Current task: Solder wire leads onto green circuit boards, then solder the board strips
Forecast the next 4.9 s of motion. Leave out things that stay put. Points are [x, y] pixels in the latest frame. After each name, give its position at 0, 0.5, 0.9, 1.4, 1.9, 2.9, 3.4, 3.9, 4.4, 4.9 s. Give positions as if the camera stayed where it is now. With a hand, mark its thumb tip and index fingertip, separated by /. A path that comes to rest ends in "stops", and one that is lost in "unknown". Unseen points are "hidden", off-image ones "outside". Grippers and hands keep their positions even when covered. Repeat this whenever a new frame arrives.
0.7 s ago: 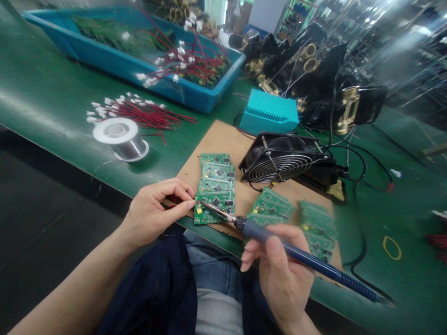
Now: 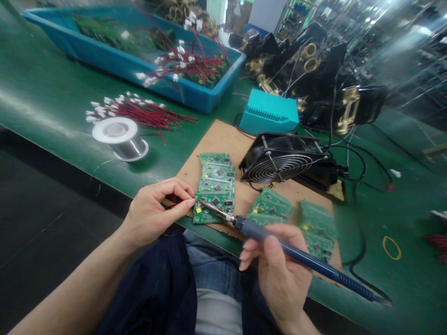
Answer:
blue soldering iron: [291, 250] [298, 255] [297, 253] [296, 252] [292, 249] [309, 258] [315, 254] [327, 263] [339, 275] [333, 263]
red and black wire lead with white connector: [175, 199] [174, 199] [173, 200] [176, 199] [176, 198] [176, 198] [171, 197] [177, 209] stops
left hand: [194, 199]/[188, 207] [194, 199]/[189, 207] [195, 199]/[188, 206] [197, 200]/[189, 206] [198, 200]/[190, 207] [196, 200]/[190, 207] [192, 191]/[187, 196] [171, 125]/[166, 119] [166, 95]/[157, 93] [161, 89]/[157, 87]
right hand: [268, 235]/[268, 231] [277, 238]/[276, 233] [274, 236]/[272, 232] [272, 235]/[270, 231] [268, 232]/[266, 229] [288, 240]/[289, 237] [314, 244]/[314, 242] [321, 258]/[322, 254] [323, 253]/[325, 251] [321, 249]/[323, 246]

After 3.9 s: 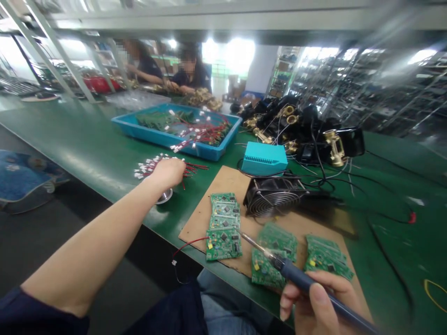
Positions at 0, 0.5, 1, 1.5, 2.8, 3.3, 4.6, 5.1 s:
blue soldering iron: [313, 287] [326, 298] [320, 288] [322, 286] [282, 237] [278, 235] [282, 237] [278, 236]
red and black wire lead with white connector: hidden [182, 148] [186, 152] [196, 206] [197, 218] stops
left hand: [189, 175]/[185, 170] [186, 156]/[181, 155] [186, 159]/[183, 157] [207, 204]/[203, 209] [212, 222]/[207, 226] stops
right hand: [306, 280]/[310, 280] [311, 279]/[311, 276] [309, 275]/[310, 272] [305, 266]/[305, 265] [267, 225]/[266, 231] stops

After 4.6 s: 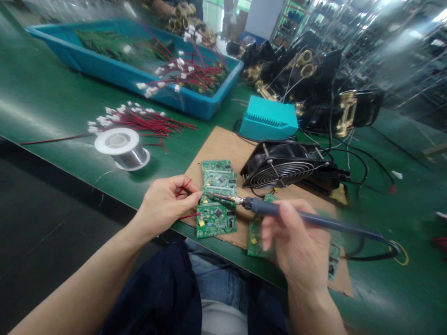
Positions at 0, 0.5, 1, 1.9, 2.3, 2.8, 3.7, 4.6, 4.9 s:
blue soldering iron: [298, 217] [292, 215] [291, 215] [303, 218] [303, 218] [299, 218] [293, 216] [320, 227] [322, 227]
left hand: [205, 195]/[197, 197] [205, 195]/[198, 197] [204, 195]/[196, 198] [199, 185]/[195, 186] [204, 192]/[201, 194] [205, 192]/[198, 195] [205, 194]/[198, 196] [205, 192]/[198, 196] [198, 183]/[196, 186]
right hand: [279, 201]/[275, 209] [276, 200]/[272, 207] [274, 200]/[270, 208] [287, 202]/[281, 207] [288, 201]/[281, 207] [284, 200]/[278, 209] [275, 199]/[271, 209] [304, 208]/[294, 212] [307, 211]/[299, 212]

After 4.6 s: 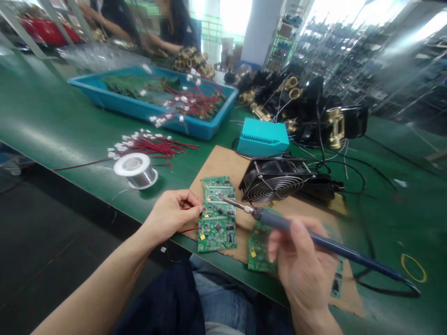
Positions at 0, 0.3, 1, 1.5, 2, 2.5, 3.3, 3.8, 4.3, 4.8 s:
blue soldering iron: [307, 236] [309, 236] [319, 241] [320, 241] [320, 242] [321, 239] [310, 213] [292, 211] [290, 206] [284, 207]
red and black wire lead with white connector: [187, 205] [187, 203] [171, 218] stops
red and black wire lead with white connector: hidden hidden hidden [166, 148] [176, 160] [191, 176] [190, 178] [190, 182] [193, 190] [193, 189]
left hand: [206, 207]/[201, 211] [200, 199]/[198, 202] [172, 151]/[162, 154] [171, 153]/[167, 151] unknown
right hand: [291, 218]/[285, 223] [295, 222]/[289, 223] [303, 223]/[294, 226] [302, 223]/[293, 226] [302, 222]/[294, 225] [304, 220]/[297, 223] [289, 198]/[285, 202] [274, 198]/[273, 201] [275, 193]/[268, 198] [270, 196]/[264, 201]

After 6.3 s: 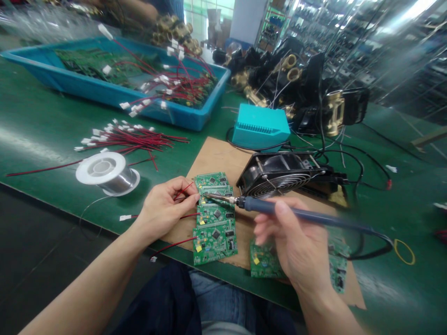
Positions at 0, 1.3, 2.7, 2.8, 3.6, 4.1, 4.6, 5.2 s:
blue soldering iron: [292, 213] [295, 214] [301, 217] [301, 217] [291, 215] [290, 215] [314, 222] [340, 227]
red and black wire lead with white connector: [182, 192] [182, 190] [182, 193] [182, 193] [180, 194] [180, 192] [181, 194] [163, 209]
left hand: [200, 195]/[194, 200] [200, 195]/[195, 198] [203, 194]/[197, 197] [203, 194]/[196, 197] [201, 194]/[195, 197] [201, 195]/[195, 197] [200, 193]/[194, 197] [129, 135]/[130, 136]
right hand: [274, 200]/[267, 203] [277, 199]/[270, 203] [283, 201]/[276, 204] [282, 201]/[275, 205] [272, 201]/[265, 204] [270, 201]/[264, 204] [295, 203]/[285, 204] [328, 208]/[311, 209]

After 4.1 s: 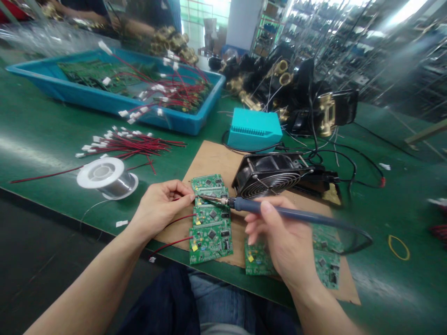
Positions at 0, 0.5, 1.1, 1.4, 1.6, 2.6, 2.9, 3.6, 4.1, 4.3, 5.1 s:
blue soldering iron: [279, 212] [300, 217] [321, 220] [326, 224] [329, 223] [333, 225] [332, 225] [321, 220] [294, 200] [281, 199] [274, 196]
red and black wire lead with white connector: [175, 194] [176, 195] [158, 209] stops
red and black wire lead with white connector: hidden hidden hidden hidden [117, 143] [52, 106] [150, 197] [168, 183] stops
left hand: [196, 196]/[191, 198] [196, 194]/[190, 199] [128, 141]/[128, 142] [123, 152]/[115, 154] [121, 152]/[110, 155] [52, 117]/[57, 123] [147, 195]/[149, 196] [188, 183]/[184, 187] [188, 177]/[192, 183] stops
right hand: [260, 199]/[256, 203] [282, 200]/[274, 202] [309, 203]/[297, 205] [309, 207]/[300, 210] [308, 209]/[296, 210] [311, 208]/[298, 207] [313, 207]/[301, 207] [301, 204]/[291, 204] [273, 186]/[264, 189] [261, 185]/[256, 189] [254, 184]/[251, 186]

